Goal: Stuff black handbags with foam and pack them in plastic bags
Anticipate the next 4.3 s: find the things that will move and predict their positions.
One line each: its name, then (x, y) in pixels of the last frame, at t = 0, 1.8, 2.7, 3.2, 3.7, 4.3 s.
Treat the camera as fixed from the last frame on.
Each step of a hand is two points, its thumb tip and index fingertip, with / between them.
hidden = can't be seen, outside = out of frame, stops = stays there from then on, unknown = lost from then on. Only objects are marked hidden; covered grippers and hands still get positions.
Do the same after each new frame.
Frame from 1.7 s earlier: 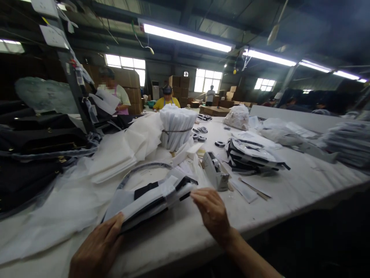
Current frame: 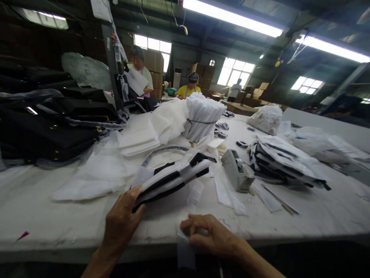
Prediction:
black handbag wrapped in white foam: (171, 178) (169, 189) (170, 190) (170, 190) (174, 191) (177, 190)
narrow white foam strip: (186, 247) (160, 173) (162, 167) (158, 188) (156, 188) (159, 203)
left hand: (141, 200)/(142, 188) (143, 212)/(152, 204) (153, 211)/(160, 203) (152, 210)/(158, 202) (149, 209)/(154, 197) (149, 211)/(158, 199)
right hand: (190, 235)/(191, 239) (158, 165)/(165, 166) (162, 160)/(166, 161) (158, 191)/(151, 190) (159, 198)/(150, 196) (167, 256)/(158, 253)

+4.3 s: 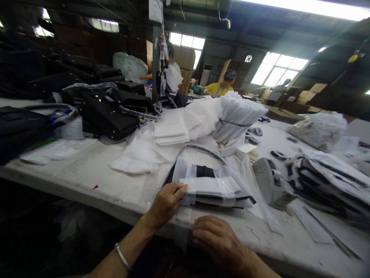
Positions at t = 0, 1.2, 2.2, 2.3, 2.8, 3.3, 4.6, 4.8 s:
black handbag wrapped in white foam: (206, 185) (216, 187) (215, 188) (214, 187) (214, 188) (214, 187) stops
narrow white foam strip: (188, 192) (199, 185) (199, 186) (199, 185) (198, 187) (198, 215) (198, 182) (198, 181)
left hand: (179, 195)/(188, 187) (192, 200)/(199, 195) (195, 204)/(200, 199) (194, 202)/(200, 199) (195, 202)/(201, 200) (193, 202)/(201, 200) (195, 191)/(197, 197) (195, 190)/(196, 196)
right hand: (196, 239)/(189, 233) (205, 194)/(199, 192) (200, 203)/(199, 205) (200, 202)/(199, 205) (211, 240)/(200, 231) (208, 232)/(197, 234) (199, 186)/(202, 190) (200, 187)/(204, 189)

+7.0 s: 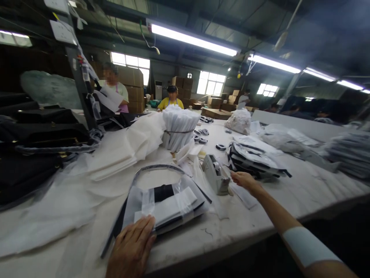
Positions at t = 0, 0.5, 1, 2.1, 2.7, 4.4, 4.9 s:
black handbag wrapped in white foam: (162, 206) (162, 206) (162, 206) (163, 212) (161, 213) (160, 214) (168, 220)
left hand: (150, 235)/(155, 221) (150, 235)/(155, 220) (151, 234)/(153, 220) (154, 235)/(155, 223) (156, 236)/(156, 224) (163, 239)/(156, 229) (161, 243)/(157, 231)

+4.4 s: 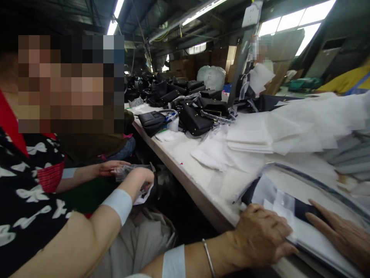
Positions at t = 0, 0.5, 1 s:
black handbag wrapped in white foam: (304, 225) (311, 243) (323, 244)
left hand: (304, 255)/(289, 232) (306, 258)/(300, 239) (271, 184)/(272, 181)

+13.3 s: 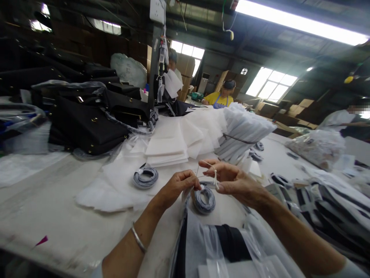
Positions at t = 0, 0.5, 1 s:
small hang tag with string: (216, 184) (219, 209) (200, 218)
left hand: (198, 178)/(198, 188) (185, 195)/(184, 197) (189, 207)/(191, 205)
right hand: (219, 188)/(211, 175) (208, 187)/(214, 194) (195, 212)/(190, 216)

